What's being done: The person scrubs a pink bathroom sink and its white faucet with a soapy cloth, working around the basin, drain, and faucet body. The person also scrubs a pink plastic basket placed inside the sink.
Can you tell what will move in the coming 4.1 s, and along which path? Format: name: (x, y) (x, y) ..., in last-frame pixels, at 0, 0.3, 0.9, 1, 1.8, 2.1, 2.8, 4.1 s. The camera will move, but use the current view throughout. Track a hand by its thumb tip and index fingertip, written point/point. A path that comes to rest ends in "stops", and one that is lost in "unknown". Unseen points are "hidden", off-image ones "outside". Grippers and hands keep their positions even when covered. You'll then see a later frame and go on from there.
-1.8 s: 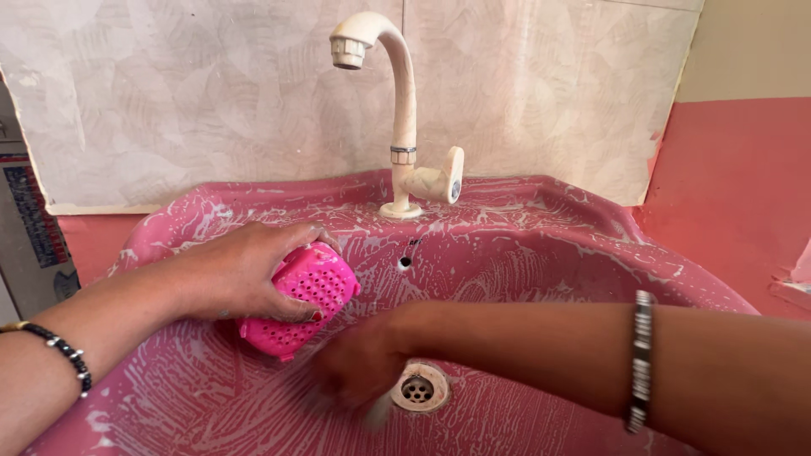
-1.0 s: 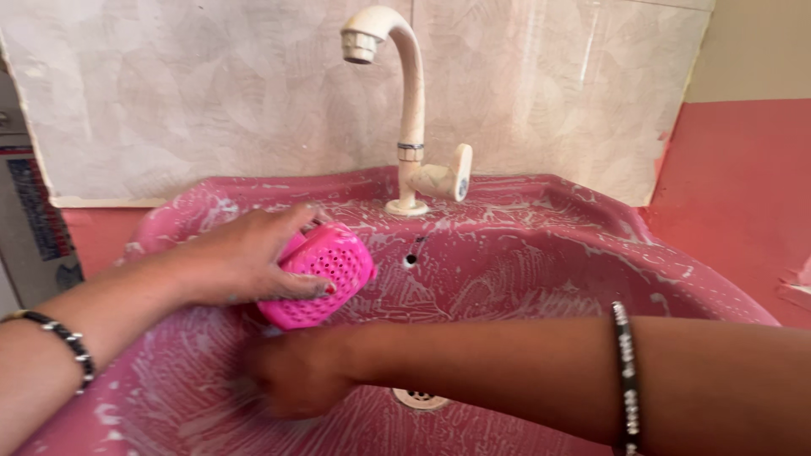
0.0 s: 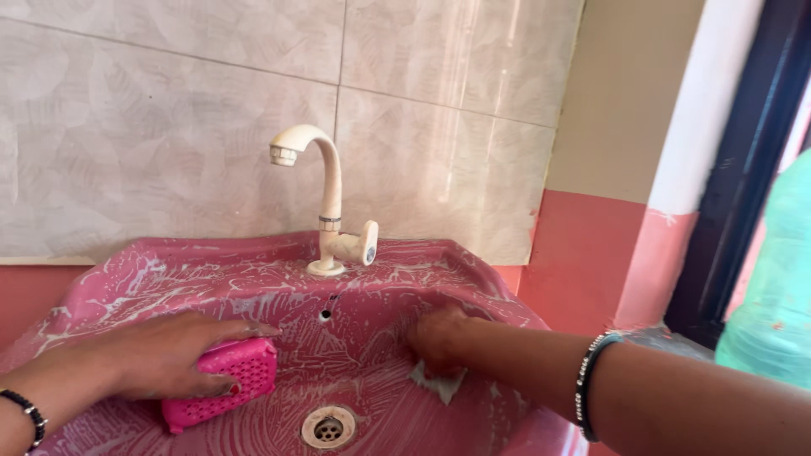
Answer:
pink plastic soap basket with lid: (226, 381) (239, 397) (315, 417) stops
soapy grey-green cloth: (438, 380) (465, 381) (476, 363) (479, 359) (496, 334) (493, 304) hidden (149, 279)
left hand: (226, 390)/(270, 331) (227, 415)/(272, 327) (200, 419)/(180, 374) (180, 445)/(170, 440) (561, 425)/(535, 403) (534, 336)/(528, 337) outside (149, 254)/(143, 246)
right hand: (431, 382)/(425, 370) (488, 389)/(472, 383) outside outside (519, 350)/(507, 337) (517, 326)/(508, 325) outside (139, 297)/(142, 282)

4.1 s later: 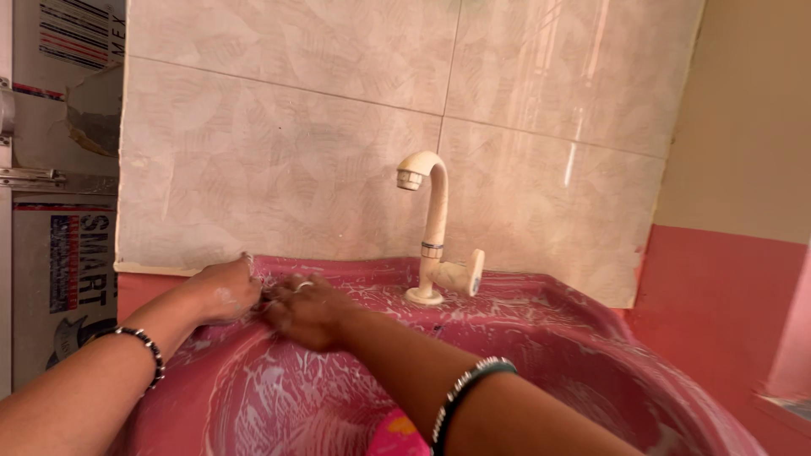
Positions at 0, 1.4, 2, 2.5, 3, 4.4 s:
soapy grey-green cloth: (266, 301) (275, 299) (281, 326) (278, 329) (267, 301) (287, 336)
left hand: (256, 279)/(250, 271) (259, 310)/(245, 285) (253, 284)/(228, 302) (246, 276)/(247, 277) (253, 267)/(258, 277) (251, 279)/(252, 290)
right hand: (260, 318)/(258, 304) (279, 286)/(282, 281) (288, 307)/(278, 299) (283, 301)/(267, 298) (287, 298)/(281, 292) (289, 309)/(271, 304)

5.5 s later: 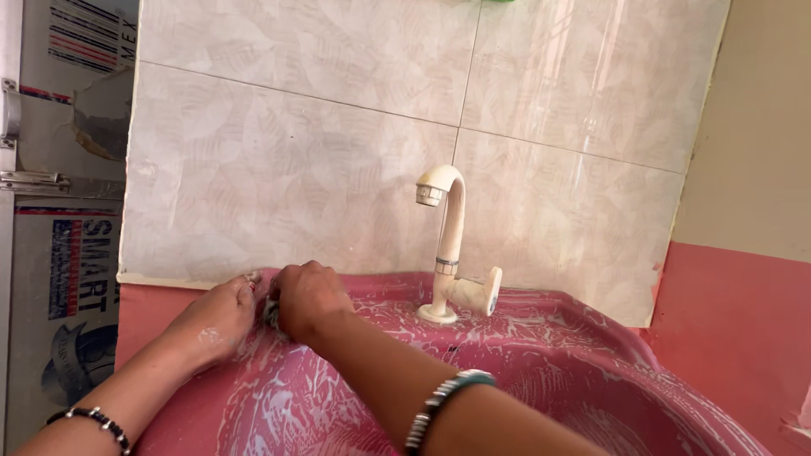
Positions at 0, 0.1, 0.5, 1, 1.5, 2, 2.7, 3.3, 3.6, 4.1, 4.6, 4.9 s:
soapy grey-green cloth: (272, 314) (267, 328) (265, 303) (264, 331) (273, 360) (267, 333) (349, 317) (428, 324) (426, 327) (491, 317) (503, 332) (575, 347)
left hand: (249, 285)/(262, 286) (243, 283)/(249, 296) (243, 271)/(252, 270) (240, 276)/(253, 290) (239, 277)/(241, 291) (240, 295)/(243, 295) (250, 310)/(243, 284) (380, 333)/(372, 316) (414, 327)/(404, 317) (429, 322)/(411, 306) (458, 336)/(448, 335) (501, 354)/(480, 351)
right hand: (288, 308)/(274, 305) (284, 315)/(269, 318) (282, 295)/(274, 290) (281, 311)/(274, 307) (269, 323)/(248, 317) (290, 322)/(281, 317) (374, 320)/(370, 317) (446, 345)/(445, 334) (430, 339)/(440, 310) (479, 311)/(481, 303) (517, 347)/(506, 321) (567, 361)/(568, 329)

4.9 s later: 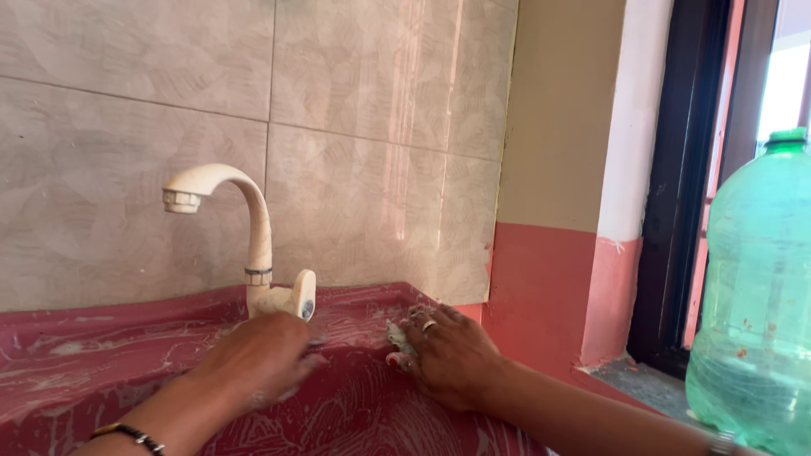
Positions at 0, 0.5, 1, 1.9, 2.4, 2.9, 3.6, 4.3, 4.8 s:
soapy grey-green cloth: (402, 339) (390, 289) (320, 317) (304, 253) (307, 321) (293, 289) (271, 243) (186, 165) (222, 188)
left hand: (319, 365)/(300, 365) (303, 314)/(339, 286) (305, 319)/(316, 253) (286, 294)/(279, 274) (260, 316)/(251, 264) (250, 320)/(262, 280) (240, 249)/(247, 213) (232, 234)/(215, 201) (227, 240)/(207, 197)
right hand: (389, 357)/(400, 321) (377, 295)/(404, 276) (312, 326)/(300, 301) (285, 274)/(276, 273) (286, 297)/(283, 291) (259, 315)/(285, 301) (262, 254)/(253, 231) (187, 127)/(183, 144) (226, 141)/(219, 171)

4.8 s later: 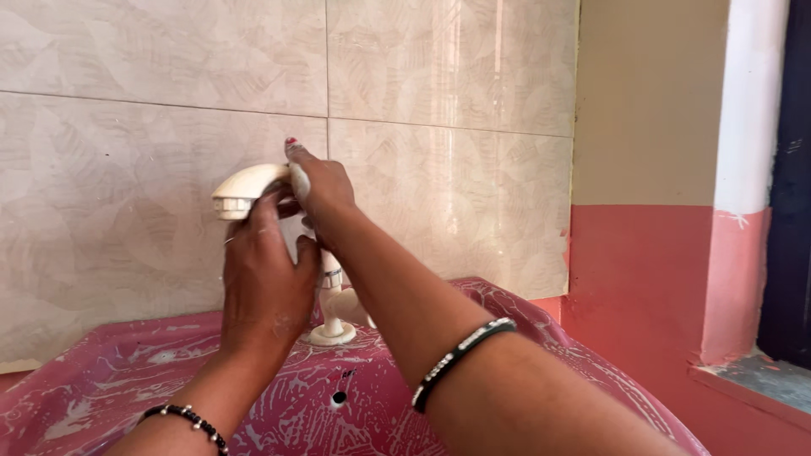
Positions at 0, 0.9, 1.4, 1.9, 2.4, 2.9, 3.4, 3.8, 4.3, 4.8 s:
soapy grey-green cloth: (289, 190) (314, 221) (282, 210) (234, 194) (239, 212) (285, 207) (321, 203) (361, 279) (380, 319) (375, 276)
left hand: (304, 241)/(281, 197) (247, 189)/(231, 192) (220, 188)/(256, 230) (189, 198)/(243, 228) (150, 205)/(234, 240) (186, 204)/(238, 231) (265, 204)/(243, 202) (315, 275)/(300, 257) (341, 320)/(345, 308) (345, 325)/(340, 308)
right hand: (290, 141)/(285, 173) (318, 181)/(300, 201) (224, 142)/(218, 163) (202, 190)/(214, 185) (179, 201)/(232, 206) (179, 165)/(224, 205) (315, 147)/(295, 167) (347, 269)/(360, 271) (334, 304)/(382, 308) (366, 306)/(380, 287)

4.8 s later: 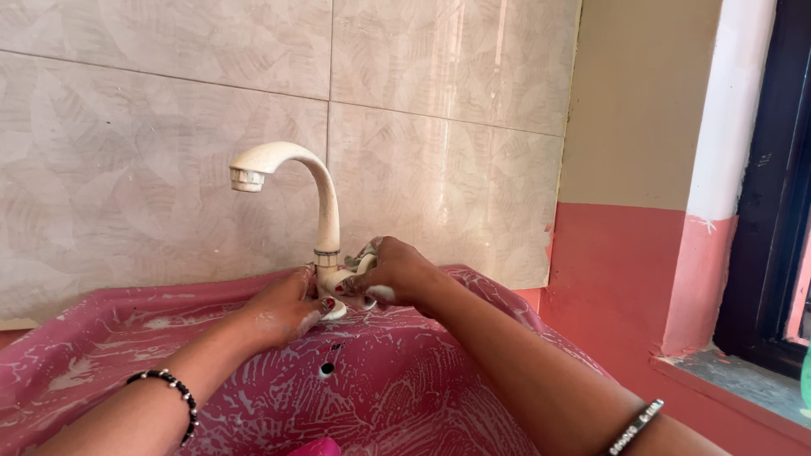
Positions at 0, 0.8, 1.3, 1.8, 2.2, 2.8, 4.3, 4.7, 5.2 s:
pink plastic soap basket with lid: (317, 448) (317, 448) outside (326, 395) (345, 271) hidden hidden (288, 286) (278, 246)
soapy grey-green cloth: (365, 258) (325, 334) outside (345, 298) (412, 234) (269, 251) hidden hidden (216, 280)
left hand: (333, 302)/(329, 286) (312, 322)/(308, 315) (326, 385)/(314, 397) (306, 285)/(315, 318) (296, 217)/(350, 252) (237, 182)/(324, 216) (246, 214)/(319, 235) (260, 221)/(306, 250) (271, 214)/(316, 254)
right hand: (354, 286)/(369, 269) (293, 338)/(329, 342) outside (324, 335)/(312, 341) (376, 218)/(355, 221) (261, 256)/(255, 218) (273, 254)/(276, 253) (294, 258)/(284, 241) (245, 269)/(248, 220)

